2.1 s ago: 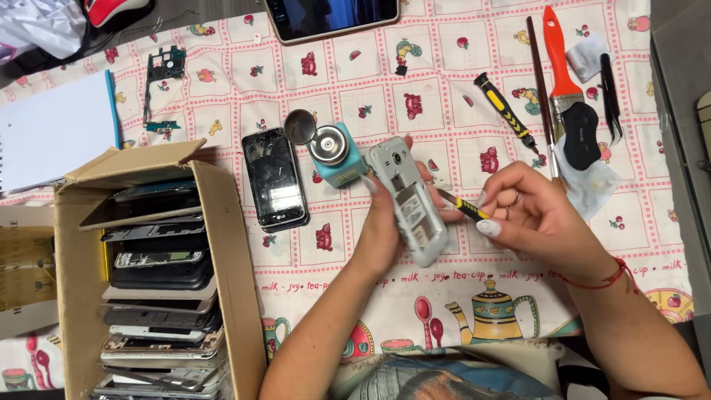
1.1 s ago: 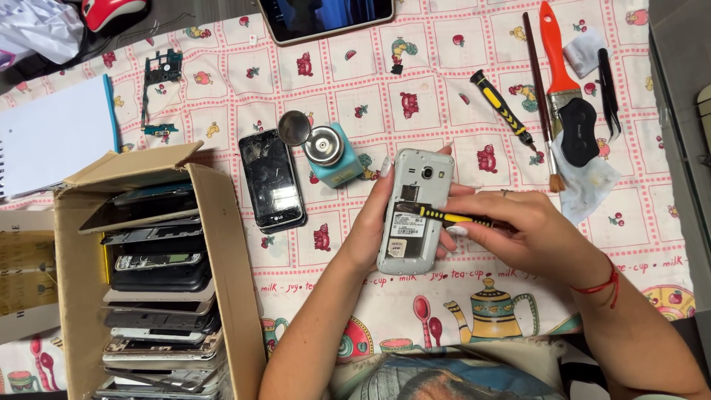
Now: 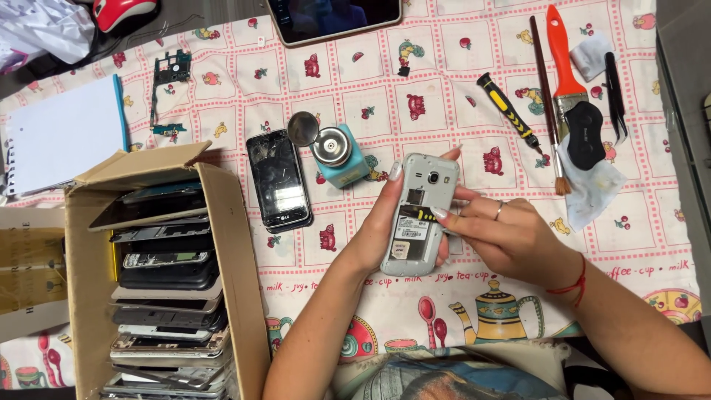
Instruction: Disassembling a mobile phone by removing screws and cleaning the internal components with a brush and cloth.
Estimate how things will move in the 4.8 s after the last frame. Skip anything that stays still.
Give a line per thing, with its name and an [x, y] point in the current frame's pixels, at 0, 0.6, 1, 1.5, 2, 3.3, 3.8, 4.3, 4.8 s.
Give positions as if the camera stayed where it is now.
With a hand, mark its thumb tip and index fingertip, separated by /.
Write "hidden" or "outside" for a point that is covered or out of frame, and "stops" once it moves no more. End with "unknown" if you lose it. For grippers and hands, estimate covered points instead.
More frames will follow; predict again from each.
white smartphone without back cover: [420, 214] [421, 214] [420, 210] [415, 205] [418, 207] [419, 211] [412, 213] [403, 229] [400, 231]
yellow and black metal pry tool: [442, 219] [439, 223] [437, 221] [438, 223] [457, 227] [439, 238] [439, 236] [439, 239] [427, 256]
left hand: [400, 171]/[453, 150] [398, 171]/[451, 150] [391, 172]/[449, 155] [386, 177]/[425, 138] [389, 167]/[442, 147] [399, 172]/[451, 145] [400, 175]/[439, 146] [409, 191]/[442, 160] [411, 191]/[431, 165]
right hand: [469, 222]/[445, 222] [468, 231]/[440, 225] [458, 234]/[442, 222] [459, 236]/[443, 223] [475, 229]/[456, 208] [448, 239]/[466, 223] [443, 243]/[452, 234] [431, 247]/[452, 242] [430, 255]/[449, 273]

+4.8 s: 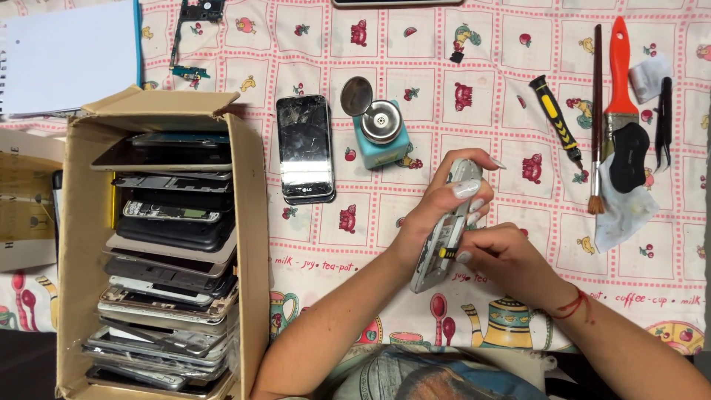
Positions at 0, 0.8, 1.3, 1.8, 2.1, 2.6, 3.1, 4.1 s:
white smartphone without back cover: [446, 226] [446, 227] [448, 231] [468, 233] [526, 222] [514, 218] [492, 228] [420, 249]
yellow and black metal pry tool: [453, 254] [458, 257] [456, 255] hidden hidden hidden hidden [439, 269]
left hand: [470, 185]/[489, 161] [475, 188]/[499, 164] [455, 167]/[501, 169] [430, 166]/[436, 176] [487, 202]/[443, 173] [490, 203]/[456, 174] [487, 196]/[472, 144] [434, 159]/[438, 203]
right hand: [459, 253]/[473, 274] [466, 251]/[479, 283] [463, 250]/[472, 264] [480, 247]/[478, 270] [489, 238]/[487, 265] [501, 229]/[500, 264] [518, 224]/[516, 254] [440, 260]/[455, 292]

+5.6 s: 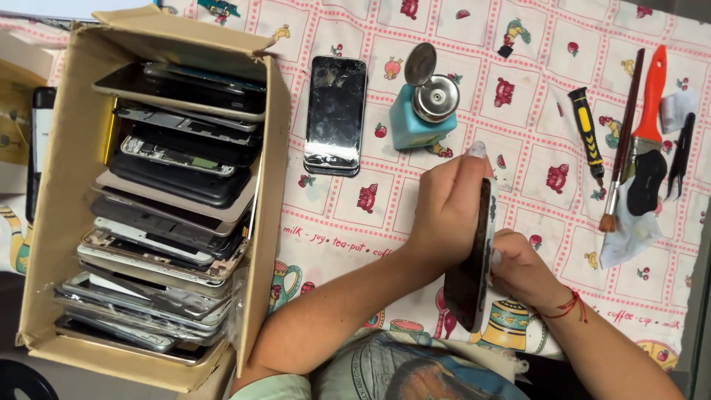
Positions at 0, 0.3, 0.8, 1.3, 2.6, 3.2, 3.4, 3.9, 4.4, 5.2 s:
white smartphone without back cover: [473, 258] [477, 238] [522, 213] [505, 201] [521, 250] [518, 286] [516, 281] [512, 259] [489, 203] [502, 202]
yellow and black metal pry tool: hidden [556, 212] [512, 265] outside outside stops
long thin dark red paintbrush: [624, 139] [624, 139] [624, 139] [624, 139] hidden outside outside outside outside outside
left hand: [477, 160]/[484, 199] [462, 137]/[455, 183] [525, 203]/[522, 156] [501, 138]/[533, 103] [541, 186]/[587, 215] [560, 250]/[597, 298] [563, 244]/[602, 295] [542, 199]/[589, 252] [478, 127]/[547, 161] [494, 142]/[542, 183]
right hand: [488, 254]/[492, 284] [551, 227]/[544, 218] [491, 239]/[511, 260] outside [631, 161]/[630, 167] [609, 67]/[604, 63] [564, 61]/[556, 59] [693, 40]/[683, 49] [646, 181]/[642, 180] [578, 201]/[576, 203]

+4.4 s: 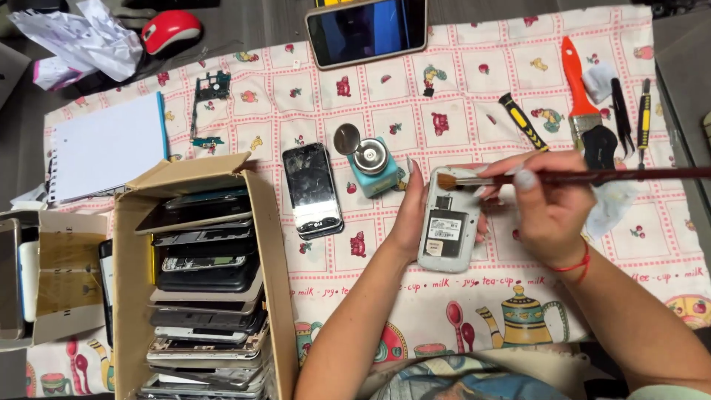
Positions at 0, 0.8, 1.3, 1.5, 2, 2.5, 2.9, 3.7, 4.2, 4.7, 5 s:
white smartphone without back cover: [449, 220] [455, 217] [454, 223] [456, 223] [453, 214] [450, 214] [449, 215] [458, 224] stops
long thin dark red paintbrush: [594, 176] [594, 213] [610, 207] [615, 205] [612, 205] [624, 192] [623, 198] [627, 165] [642, 173] [627, 172] [627, 170]
left hand: [414, 163]/[483, 170] [428, 172]/[482, 190] [430, 175]/[487, 198] [436, 166]/[492, 185] [433, 166]/[480, 181] [421, 165]/[481, 185] [417, 161]/[482, 175] [441, 178]/[497, 195] [444, 177]/[498, 188] [444, 176]/[502, 196] [446, 183]/[494, 190]
right hand: [525, 174]/[529, 172] [484, 204]/[489, 206] [513, 187]/[512, 190] [520, 192]/[516, 195] [522, 188]/[514, 195] [524, 184]/[522, 190] [519, 188]/[514, 192] [528, 172]/[521, 177] [551, 175]/[544, 183] [533, 177]/[526, 185] [535, 174]/[525, 183]

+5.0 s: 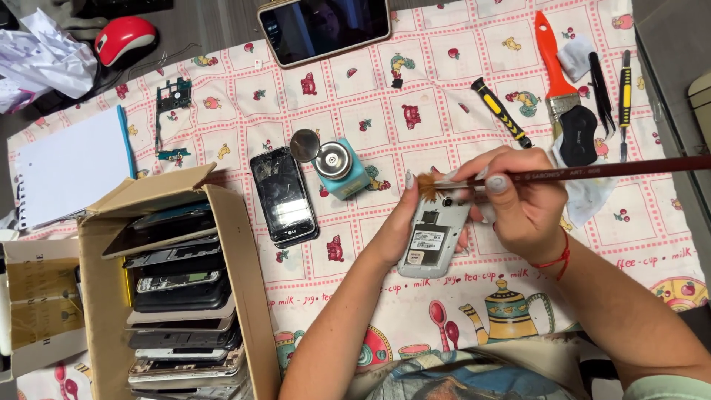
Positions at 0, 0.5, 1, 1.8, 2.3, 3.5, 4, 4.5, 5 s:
white smartphone without back cover: [433, 228] [431, 224] [428, 222] [417, 213] [421, 215] stops
long thin dark red paintbrush: [578, 173] [590, 161] [582, 173] [580, 158] [584, 178] [556, 206] [557, 182] [560, 212] [557, 223]
left hand: [415, 181]/[467, 184] [408, 174]/[465, 176] [397, 168]/[471, 181] [382, 161]/[444, 160] [381, 162]/[451, 166] [397, 161]/[449, 170] [399, 165]/[455, 178] [391, 157]/[451, 169] [395, 170]/[439, 174]
right hand: [495, 173]/[487, 181] [506, 162]/[497, 175] [516, 168]/[514, 165] [488, 171]/[478, 186] [516, 168]/[505, 174] [461, 185]/[464, 183] [464, 188]/[461, 193] [470, 188]/[471, 190] [447, 208]/[448, 210]

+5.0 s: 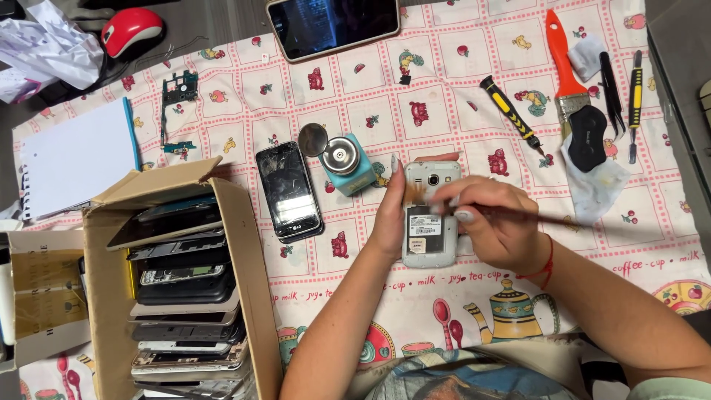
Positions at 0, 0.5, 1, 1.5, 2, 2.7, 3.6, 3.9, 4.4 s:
white smartphone without back cover: [430, 214] [431, 215] [428, 215] [428, 214] [428, 214] [415, 199] stops
long thin dark red paintbrush: [567, 222] [566, 218] [567, 221] [507, 210] [477, 167] [541, 227] [532, 212] [542, 214] [541, 265]
left hand: [401, 167]/[445, 173] [403, 160]/[465, 182] [394, 162]/[463, 184] [400, 162]/[432, 152] [397, 163]/[424, 156] [378, 156]/[427, 137] [382, 158]/[437, 139] stops
right hand: [455, 206]/[456, 208] [457, 203]/[456, 204] [481, 178]/[481, 176] [410, 183]/[416, 175] [389, 166]/[383, 159] [444, 218]/[447, 214] [431, 229]/[440, 239] [437, 224]/[446, 233] [442, 218]/[449, 222]

